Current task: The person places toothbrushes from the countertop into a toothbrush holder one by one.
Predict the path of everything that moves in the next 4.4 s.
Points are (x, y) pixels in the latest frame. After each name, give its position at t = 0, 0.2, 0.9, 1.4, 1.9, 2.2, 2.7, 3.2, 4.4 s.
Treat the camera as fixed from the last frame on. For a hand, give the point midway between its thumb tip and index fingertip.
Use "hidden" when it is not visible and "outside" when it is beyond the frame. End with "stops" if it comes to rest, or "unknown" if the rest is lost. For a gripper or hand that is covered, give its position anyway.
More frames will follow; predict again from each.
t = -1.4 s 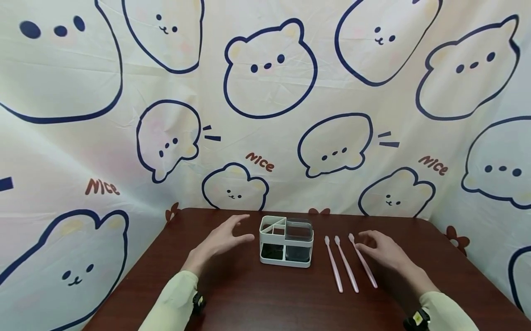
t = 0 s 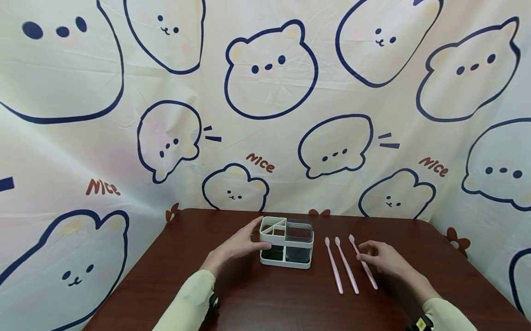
pink toothbrush: (363, 262) (363, 262) (364, 262) (365, 262) (366, 262) (366, 258) (357, 244) (342, 230) (311, 209)
right hand: (352, 252) (352, 254) (354, 260) (356, 263) (358, 262) (359, 258) (350, 244) (336, 231) (304, 215)

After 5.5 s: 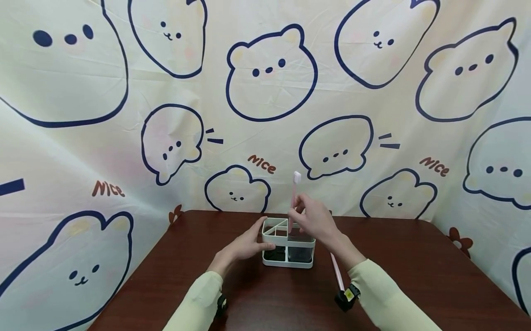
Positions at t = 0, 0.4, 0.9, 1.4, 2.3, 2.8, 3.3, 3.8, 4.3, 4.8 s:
pink toothbrush: (294, 203) (291, 207) (286, 215) (286, 225) (281, 233) (277, 235) stops
right hand: (286, 210) (282, 212) (279, 221) (278, 228) (279, 232) (287, 230) (299, 229) (307, 232) (319, 240) (328, 247)

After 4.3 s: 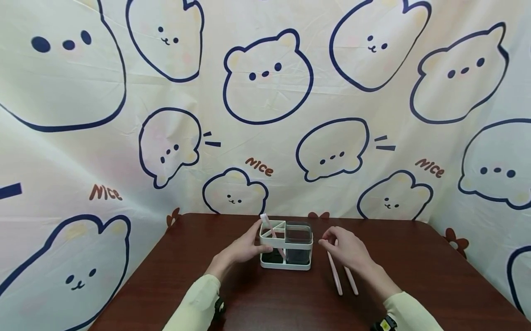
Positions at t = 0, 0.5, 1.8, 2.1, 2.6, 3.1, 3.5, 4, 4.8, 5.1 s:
pink toothbrush: (347, 268) (347, 268) (347, 268) (345, 267) (345, 266) (345, 260) (342, 251) (338, 244) (332, 228) (329, 221)
right hand: (316, 242) (325, 248) (337, 261) (337, 266) (337, 268) (337, 261) (335, 251) (331, 244) (326, 229) (323, 224)

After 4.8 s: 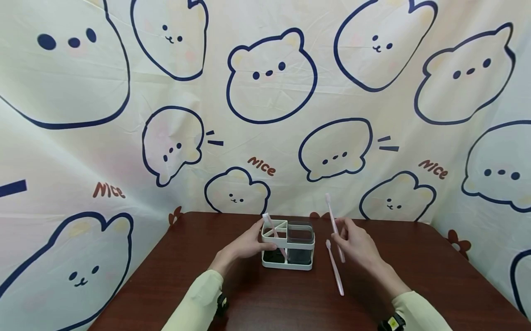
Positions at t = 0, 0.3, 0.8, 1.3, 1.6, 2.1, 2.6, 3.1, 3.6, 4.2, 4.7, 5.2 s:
pink toothbrush: (335, 228) (332, 222) (322, 215) (312, 209) (305, 207) (296, 207) (289, 211) (288, 216) (285, 223) (283, 230) (280, 231) (278, 230)
right hand: (328, 229) (325, 224) (315, 217) (305, 211) (298, 212) (289, 209) (282, 213) (281, 218) (278, 223) (278, 230) stops

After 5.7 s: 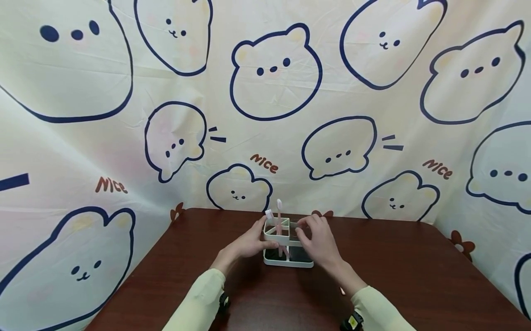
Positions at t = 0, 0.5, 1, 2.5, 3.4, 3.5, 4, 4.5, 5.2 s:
pink toothbrush: (337, 267) (337, 267) (337, 267) (337, 267) (336, 268) (336, 268) (336, 265) (337, 259) (336, 245)
right hand: (292, 227) (303, 232) (313, 237) (328, 261) (328, 270) (328, 270) (328, 266) (329, 258) (331, 242)

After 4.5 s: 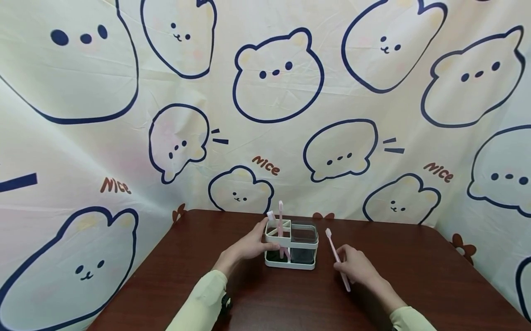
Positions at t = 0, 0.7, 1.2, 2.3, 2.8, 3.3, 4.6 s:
pink toothbrush: (339, 260) (337, 247) (337, 233) (317, 209) (305, 206) (296, 208) (289, 231)
right hand: (330, 260) (332, 244) (330, 237) (308, 216) (296, 213) (287, 214) (282, 229)

